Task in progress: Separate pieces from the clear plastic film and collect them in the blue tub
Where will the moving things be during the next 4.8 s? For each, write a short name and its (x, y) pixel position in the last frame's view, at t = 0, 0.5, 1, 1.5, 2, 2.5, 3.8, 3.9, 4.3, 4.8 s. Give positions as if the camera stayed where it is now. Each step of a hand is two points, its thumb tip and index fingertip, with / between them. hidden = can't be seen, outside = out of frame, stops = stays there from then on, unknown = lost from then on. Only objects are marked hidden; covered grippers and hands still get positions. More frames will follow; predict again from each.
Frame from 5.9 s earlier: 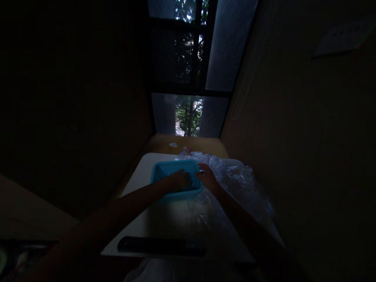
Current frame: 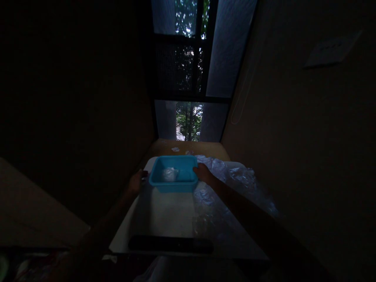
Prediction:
blue plastic tub: (173, 174) (159, 165) (155, 163) stops
small piece of clear plastic film: (143, 176) (139, 180) (179, 183) (201, 179) (206, 182) (201, 179) (199, 189) stops
left hand: (141, 168)/(148, 174) (148, 179)/(152, 188) (178, 181)/(179, 189) (195, 176)/(197, 175) (203, 182)/(203, 179) (198, 172)/(197, 173) (191, 181)/(189, 180) stops
right hand: (194, 168)/(194, 171) (177, 160)/(176, 162) (200, 166)/(197, 165) (216, 180)/(215, 176) (211, 176)/(209, 177) (206, 175)/(206, 176) (208, 181)/(208, 186) stops

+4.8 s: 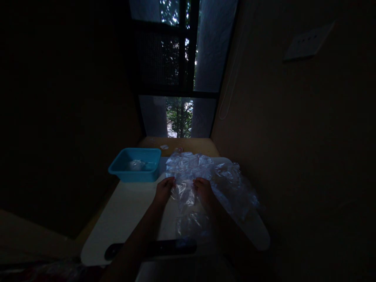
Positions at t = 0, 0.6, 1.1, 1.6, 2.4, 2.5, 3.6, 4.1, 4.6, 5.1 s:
right hand: (194, 180)/(195, 185) (194, 180)/(194, 186) (194, 180)/(195, 185) (194, 181)/(194, 185) (197, 174)/(197, 180) (198, 172)/(198, 176) (198, 182)/(197, 179) (190, 180)/(193, 175) (193, 180)/(194, 178) (192, 180)/(193, 179)

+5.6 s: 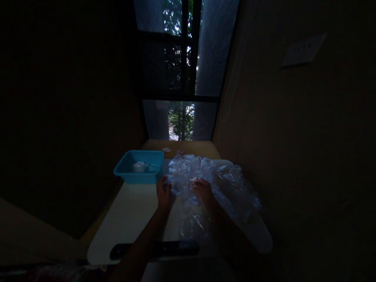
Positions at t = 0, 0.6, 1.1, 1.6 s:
left hand: (171, 184)/(169, 178) (185, 191)/(187, 183) (173, 182)/(170, 176) (171, 175)/(178, 177)
right hand: (194, 181)/(195, 182) (193, 182)/(194, 183) (193, 180)/(194, 180) (194, 175)/(192, 173)

